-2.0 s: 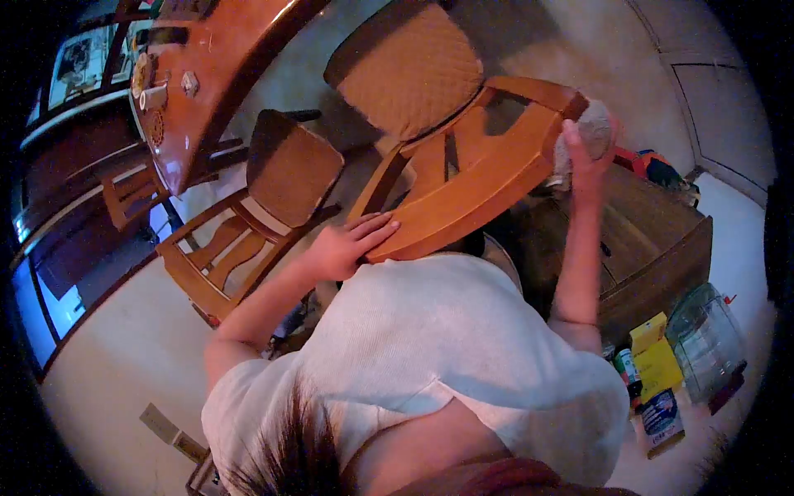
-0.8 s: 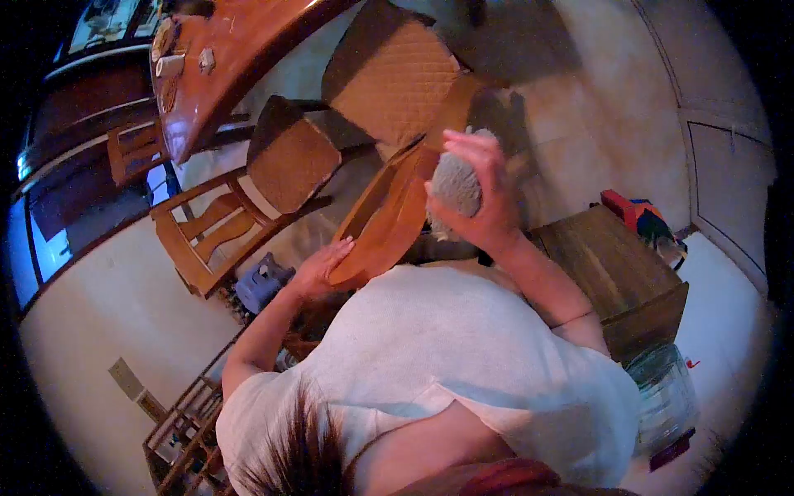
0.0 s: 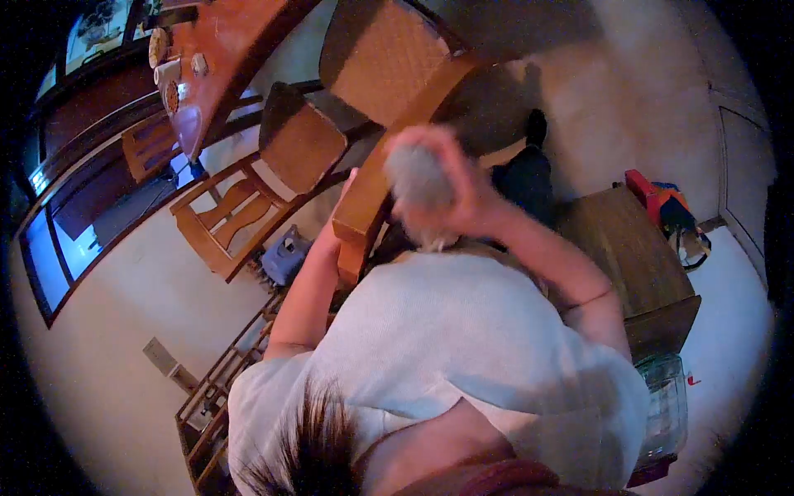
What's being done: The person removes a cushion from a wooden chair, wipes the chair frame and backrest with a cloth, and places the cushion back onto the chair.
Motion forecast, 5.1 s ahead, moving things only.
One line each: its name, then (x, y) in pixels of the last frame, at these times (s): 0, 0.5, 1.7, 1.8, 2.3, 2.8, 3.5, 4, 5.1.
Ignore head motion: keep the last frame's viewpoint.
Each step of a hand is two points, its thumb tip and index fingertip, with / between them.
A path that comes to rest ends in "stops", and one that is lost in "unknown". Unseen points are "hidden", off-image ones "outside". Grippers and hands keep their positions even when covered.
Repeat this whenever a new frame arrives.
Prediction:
wooden chair with tan quilted cushion: (397, 124) (387, 96) (393, 130) (391, 130) (399, 126) (412, 109) (412, 99) (413, 103) (406, 124)
gray cleaning cloth: (419, 184) (374, 161) (416, 154) (410, 169) (479, 99) (446, 68) (463, 64) (469, 77) (451, 51)
left hand: (357, 166)/(394, 172) (359, 166)/(396, 177) (335, 166)/(378, 170) (332, 166)/(374, 164) (339, 170)/(385, 178) (353, 203)/(356, 202) (365, 219)/(351, 210) (369, 219)/(349, 212) (353, 241)/(339, 238)
right hand: (410, 202)/(413, 137) (382, 195)/(358, 154) (432, 119)/(407, 123) (419, 135)/(396, 141) (448, 115)/(464, 95) (435, 77)/(448, 64) (453, 62)/(463, 57) (455, 73)/(475, 65) (449, 39)/(447, 38)

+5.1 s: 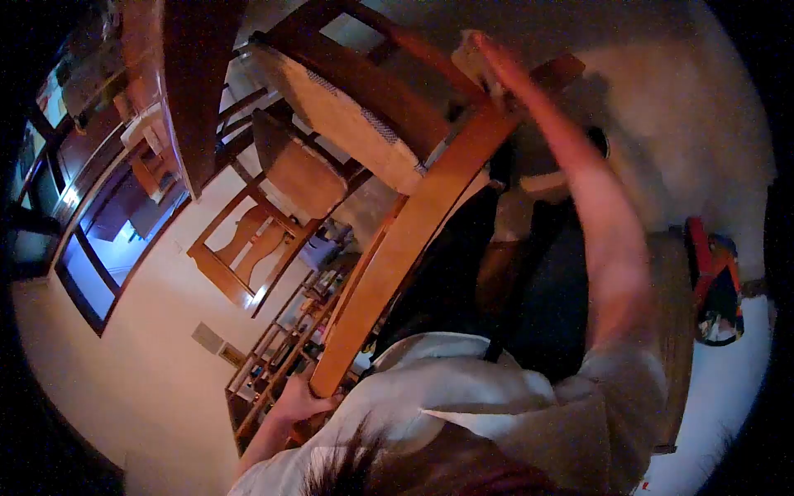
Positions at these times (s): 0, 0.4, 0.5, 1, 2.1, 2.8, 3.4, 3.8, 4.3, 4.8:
wooden chair with tan quilted cushion: (409, 192) (406, 194) (405, 198) (397, 206) (360, 250) (383, 265) (433, 228) (439, 221) (442, 220) (452, 215)
gray cleaning cloth: (478, 62) (365, 23) (384, 38) (452, 69) hidden (427, 79) (371, 22) hidden hidden hidden
left hand: (334, 392)/(327, 366) (339, 398)/(329, 370) (340, 398)/(328, 369) (342, 399)/(328, 369) (372, 413)/(354, 384) (380, 431)/(362, 401) (370, 412)/(346, 390) (374, 409)/(350, 393) stops
right hand: (473, 45)/(471, 37) (353, 15)/(348, 14) (388, 43)/(372, 33) (468, 93)/(443, 68) (332, 94)/(314, 58) (442, 109)/(435, 61) (369, 29)/(364, 15) unknown

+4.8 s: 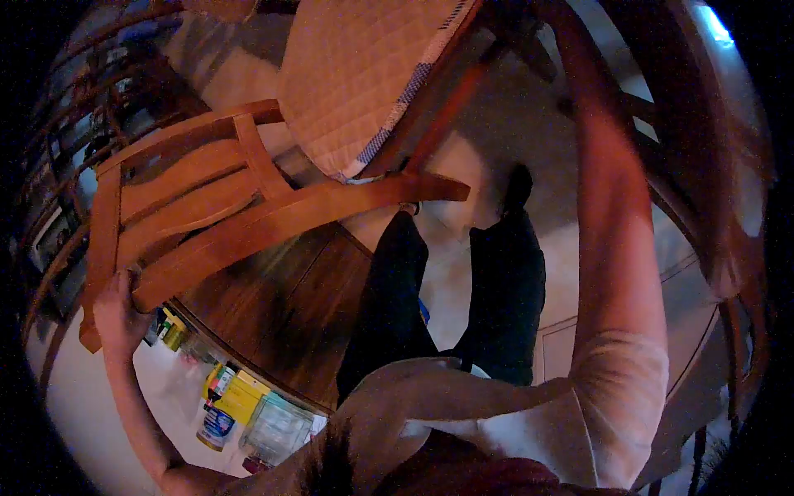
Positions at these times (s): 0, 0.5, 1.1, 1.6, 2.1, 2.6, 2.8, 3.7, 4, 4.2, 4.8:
wooden chair with tan quilted cushion: (310, 155) (316, 158) (301, 185) (308, 160) (316, 151) (331, 151) (336, 151) (243, 109) (202, 94) (197, 87) (226, 118)
left hand: (141, 303)/(125, 272) (137, 300)/(124, 268) (181, 342)/(176, 323) (231, 360)/(225, 350) (272, 365)/(268, 357) (311, 366)/(301, 359) (319, 368)/(307, 362) (119, 320)/(123, 314) (119, 329)/(122, 324) (121, 340)/(119, 335) (132, 341)/(132, 339)

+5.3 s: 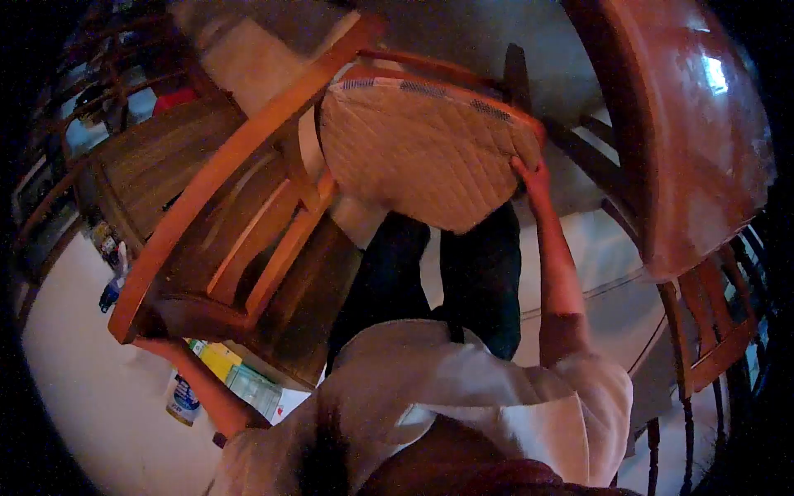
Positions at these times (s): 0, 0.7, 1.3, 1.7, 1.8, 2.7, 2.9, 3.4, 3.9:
wooden chair with tan quilted cushion: (329, 149) (332, 163) (320, 175) (324, 184) (322, 182) (343, 187) (347, 182) stops
gray cleaning cloth: hidden (516, 116) (510, 60) (518, 64) (512, 66) (514, 103) (453, 83) (469, 102) (368, 78)
left hand: (127, 331)/(127, 307) (156, 334)/(153, 326) (155, 351)/(157, 347) (162, 354)/(163, 351) (163, 356)/(163, 353) (181, 371)/(179, 375) (184, 374)/(182, 378) (185, 373)/(182, 376) (183, 363)/(178, 369)
right hand: (513, 160)/(522, 150) (520, 130)/(513, 123) (510, 64)/(516, 60) (517, 88)/(524, 76) (519, 83)/(525, 72) (507, 87)/(510, 83) (452, 66)/(447, 64) (471, 107)/(460, 83) (375, 81)/(370, 71)

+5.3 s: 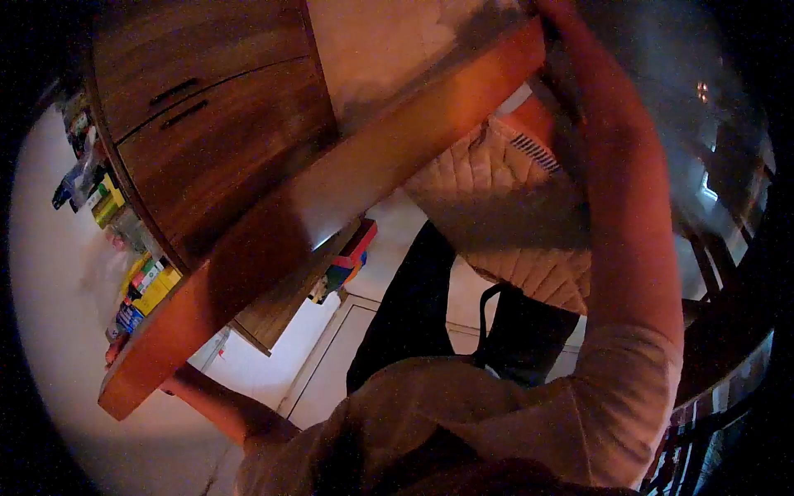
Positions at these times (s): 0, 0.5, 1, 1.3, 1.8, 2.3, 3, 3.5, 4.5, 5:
wooden chair with tan quilted cushion: (416, 174) (470, 137) (430, 201) (468, 143) (482, 129) (475, 102) (482, 90) (503, 101) outside (522, 64)
gray cleaning cloth: (521, 7) (292, 209) (617, 192) (599, 278) (615, 251) (636, 230) (594, 255) (625, 247) (578, 477) outside
left hand: (124, 347)/(114, 339) (124, 304)/(121, 300) (81, 332)/(55, 304) unknown
right hand: outside (245, 235)/(244, 198) (618, 218)/(614, 194) (613, 276)/(636, 277) (645, 251)/(627, 228) (661, 232)/(639, 207) (613, 257)/(594, 240) (626, 253)/(620, 241) (590, 487)/(593, 474) outside

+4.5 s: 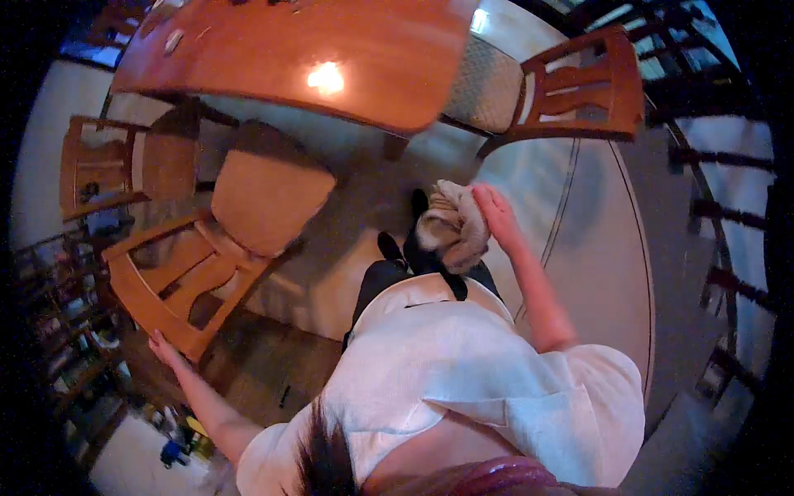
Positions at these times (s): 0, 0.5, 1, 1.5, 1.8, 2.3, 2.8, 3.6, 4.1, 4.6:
wooden chair with tan quilted cushion: (223, 233) (241, 247) stops
gray cleaning cloth: (454, 226) (661, 186) (631, 112) (676, 124) (635, 74) (629, 49) (611, 38) (621, 42) (616, 21) (605, 17)
left hand: (159, 344)/(156, 349) (278, 300)/(257, 290) (477, 227)/(464, 202) (620, 126)/(613, 105) (630, 132)/(615, 102) (628, 130)/(619, 103) (631, 136)/(618, 107) (625, 146)/(616, 111) (627, 132)/(619, 100) (627, 133)/(622, 101)
right hand: (488, 201)/(474, 204) (691, 196)/(684, 179) (632, 118)/(628, 109) (691, 125)/(687, 117) (631, 77)/(639, 66) (626, 46)/(630, 41) (609, 37)/(608, 29) (625, 39)/(623, 33) (620, 21)/(620, 14) (613, 13)/(609, 12)

